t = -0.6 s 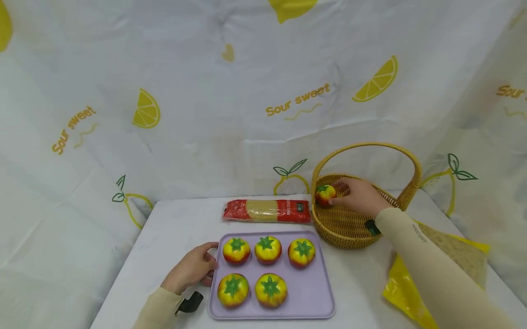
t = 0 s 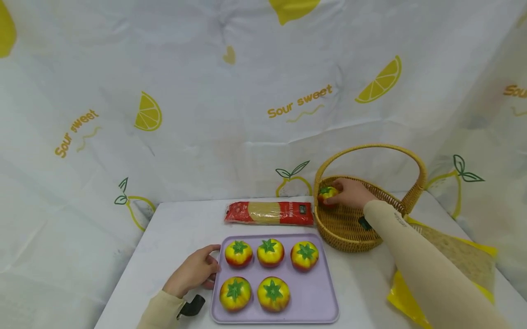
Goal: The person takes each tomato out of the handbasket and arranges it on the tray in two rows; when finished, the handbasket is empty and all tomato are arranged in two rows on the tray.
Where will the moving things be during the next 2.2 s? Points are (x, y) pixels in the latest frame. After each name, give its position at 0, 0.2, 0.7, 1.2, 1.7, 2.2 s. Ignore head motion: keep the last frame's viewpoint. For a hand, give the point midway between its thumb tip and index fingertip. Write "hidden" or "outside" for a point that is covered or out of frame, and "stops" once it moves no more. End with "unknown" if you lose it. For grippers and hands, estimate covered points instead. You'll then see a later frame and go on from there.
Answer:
yellow-red tomato with green stem: (328, 197) (328, 197) (328, 196) (334, 198) (335, 220) (320, 264)
right hand: (335, 194) (333, 193) (332, 194) (337, 198) (338, 220) (322, 265)

